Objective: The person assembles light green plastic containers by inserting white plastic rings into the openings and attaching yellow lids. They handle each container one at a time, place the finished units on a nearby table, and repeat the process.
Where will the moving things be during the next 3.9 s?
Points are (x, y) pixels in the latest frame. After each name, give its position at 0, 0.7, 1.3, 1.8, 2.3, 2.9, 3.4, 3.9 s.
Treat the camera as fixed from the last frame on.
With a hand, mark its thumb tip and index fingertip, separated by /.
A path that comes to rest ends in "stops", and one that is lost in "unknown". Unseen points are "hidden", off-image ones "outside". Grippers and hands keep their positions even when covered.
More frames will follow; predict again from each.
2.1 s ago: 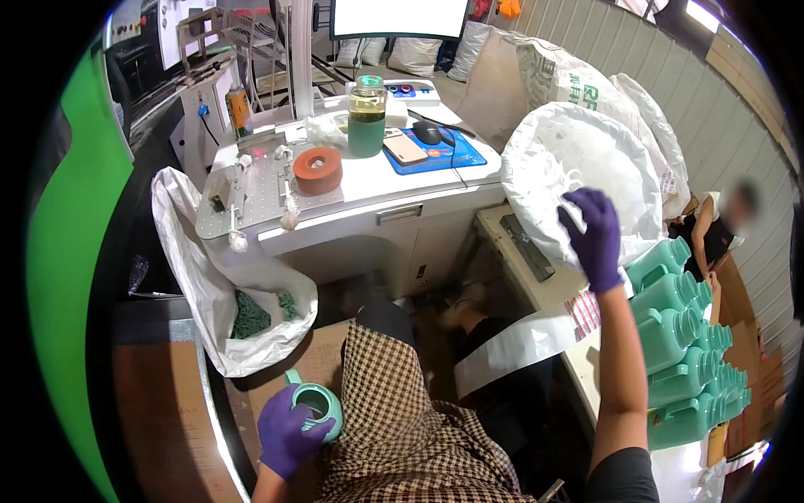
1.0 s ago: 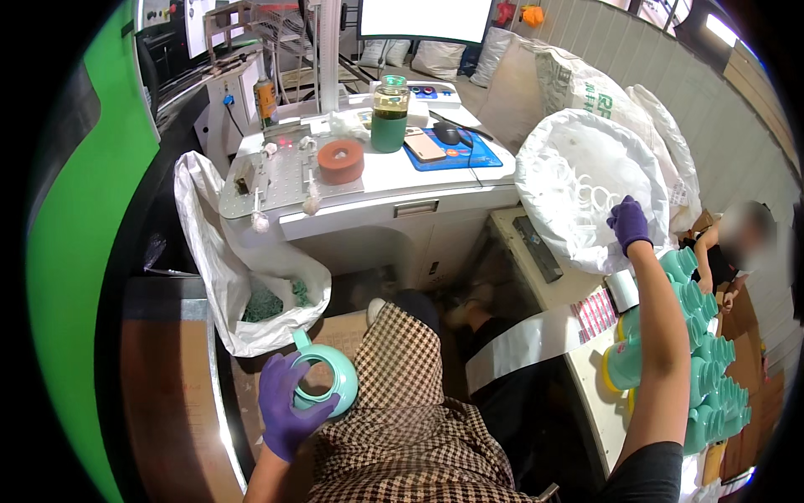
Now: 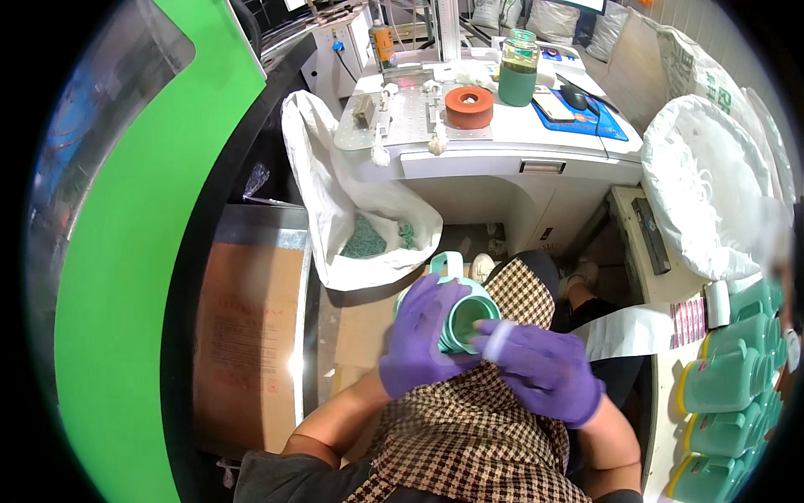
light green plastic container with handle: (450, 308) (449, 311) (478, 331) (486, 328) (512, 340) (481, 290) (349, 80) (407, 87)
small red and white sticker: hidden hidden hidden (672, 342) (569, 310) (500, 217) hidden hidden
left hand: (483, 348)/(460, 287) (484, 358)/(497, 298) (437, 372)/(478, 412) (458, 388)/(486, 404) (477, 384)/(502, 406) (453, 371)/(459, 346) (358, 118)/(296, 111) (431, 127)/(405, 94)
right hand: (512, 368)/(494, 340) (494, 384)/(480, 352) (665, 344)/(673, 345) (669, 344)/(673, 347) (589, 304)/(589, 307) (614, 281)/(628, 275) (563, 327)/(566, 325) (547, 336)/(549, 332)

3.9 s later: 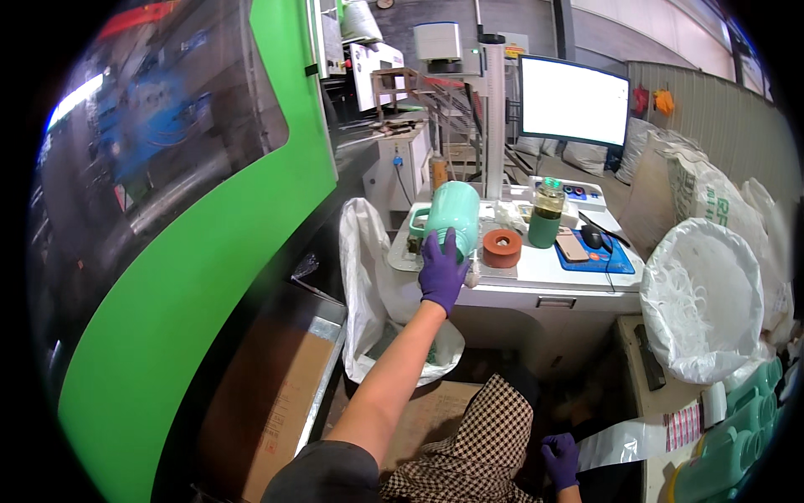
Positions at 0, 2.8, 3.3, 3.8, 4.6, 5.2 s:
left hand: (466, 260)/(449, 228) (489, 471)/(489, 467) (488, 473)/(485, 470) (497, 447)/(499, 436) (276, 392)/(264, 390) (320, 350)/(310, 344)

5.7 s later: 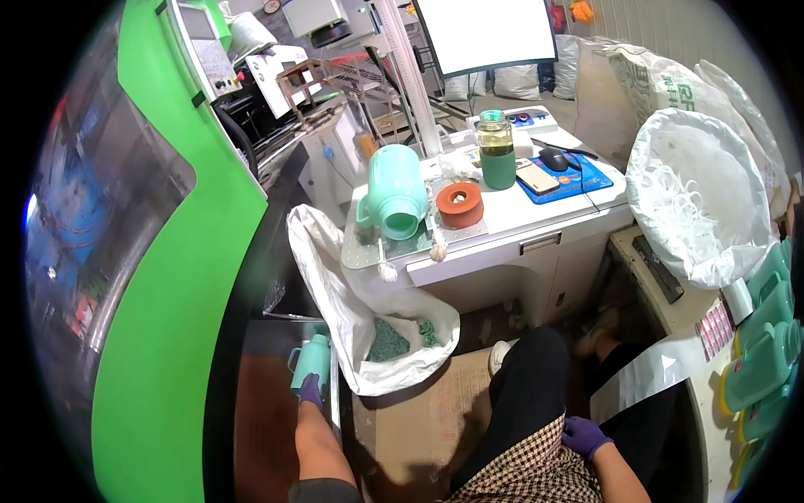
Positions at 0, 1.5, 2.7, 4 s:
light green plastic container with handle: (312, 363) (489, 415) (465, 419) (429, 426)
left hand: (316, 371)/(311, 369) (424, 423)/(412, 411) (529, 462)/(548, 447) (461, 438)/(430, 413)
right hand: (556, 433)/(557, 428) (529, 455)/(533, 427) (531, 476)/(526, 486) outside/(543, 459)

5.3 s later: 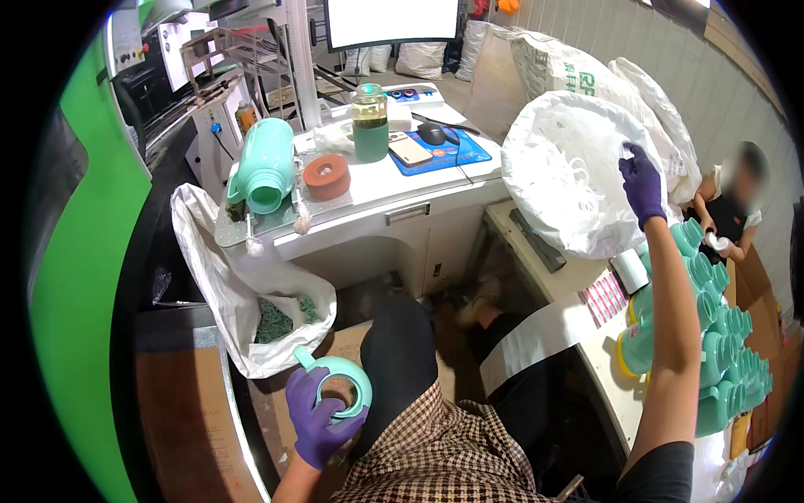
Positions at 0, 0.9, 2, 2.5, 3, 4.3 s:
light green plastic container with handle: (337, 387) (326, 393) (308, 395) (255, 390) (388, 379) (404, 382)
white plastic ring: (626, 151) (357, 402) hidden hidden hidden hidden
left hand: (359, 411)/(340, 406) (379, 409)/(336, 367) (334, 412)/(297, 373) (313, 465)/(237, 450) (390, 462)/(410, 453) (407, 458)/(448, 468)
right hand: (622, 164)/(622, 146) (379, 425)/(370, 417) (437, 396)/(435, 377) (313, 324)/(302, 313) (579, 294)/(584, 288) (428, 338)/(447, 320)

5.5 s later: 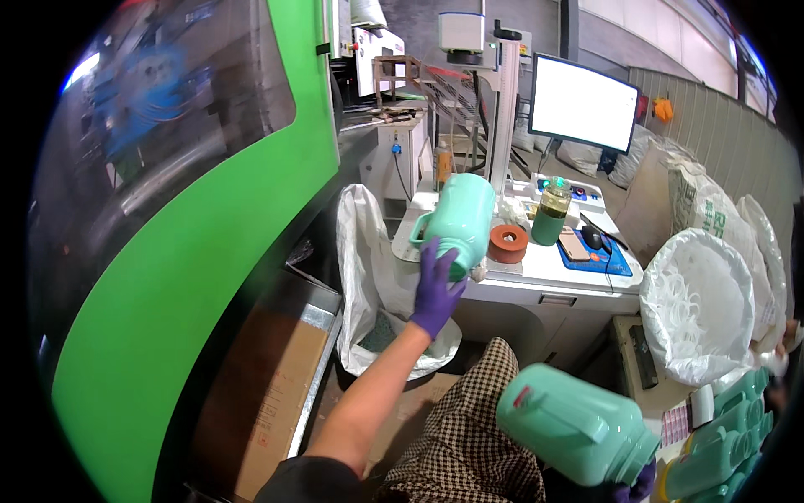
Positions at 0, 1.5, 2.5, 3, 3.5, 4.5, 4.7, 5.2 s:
light green plastic container with handle: (575, 425) hidden (551, 458) (564, 475) (553, 449) hidden hidden (728, 478)
small red and white sticker: (523, 396) hidden hidden hidden hidden hidden hidden outside
round yellow lid: hidden hidden hidden (662, 481) (626, 460) hidden hidden (694, 495)

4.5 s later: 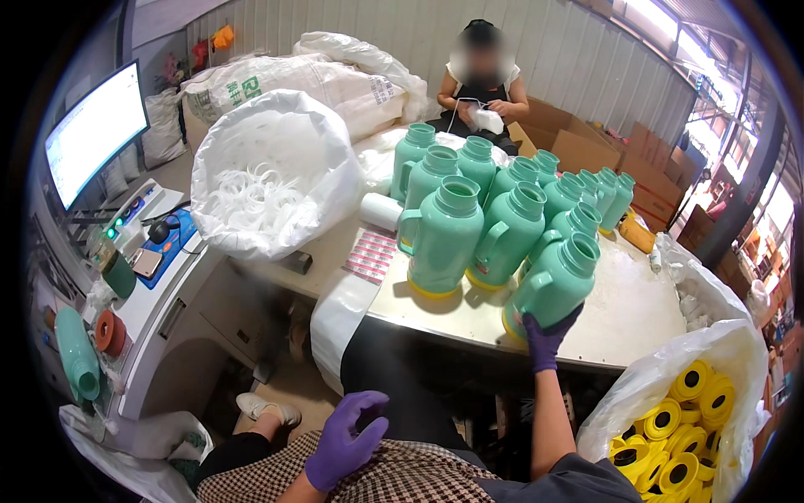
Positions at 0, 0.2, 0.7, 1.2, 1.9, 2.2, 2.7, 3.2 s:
light green plastic container with handle: (553, 284) (561, 252) (423, 311) stops
light green plastic container with handle: (77, 353) (77, 353) (77, 353) (77, 353) (77, 353) (77, 353) (77, 353) (89, 386)
round yellow lid: (513, 331) (524, 295) (421, 347) stops
round yellow lid: hidden hidden hidden hidden (282, 418) (310, 393) (313, 415) (299, 388)
left hand: (387, 426)/(384, 399) (373, 425)/(373, 406) (360, 430)/(360, 413) (368, 429)/(364, 411) (332, 436)/(326, 425) (281, 439)/(272, 433) (136, 401)/(109, 380) (105, 446)/(87, 439)
right hand: (525, 314)/(582, 300) (527, 281)/(579, 273) (642, 414)/(654, 407) (605, 395)/(608, 370) (303, 412)/(292, 410) (318, 377)/(306, 382) (316, 382)/(301, 399) (309, 382)/(297, 365)

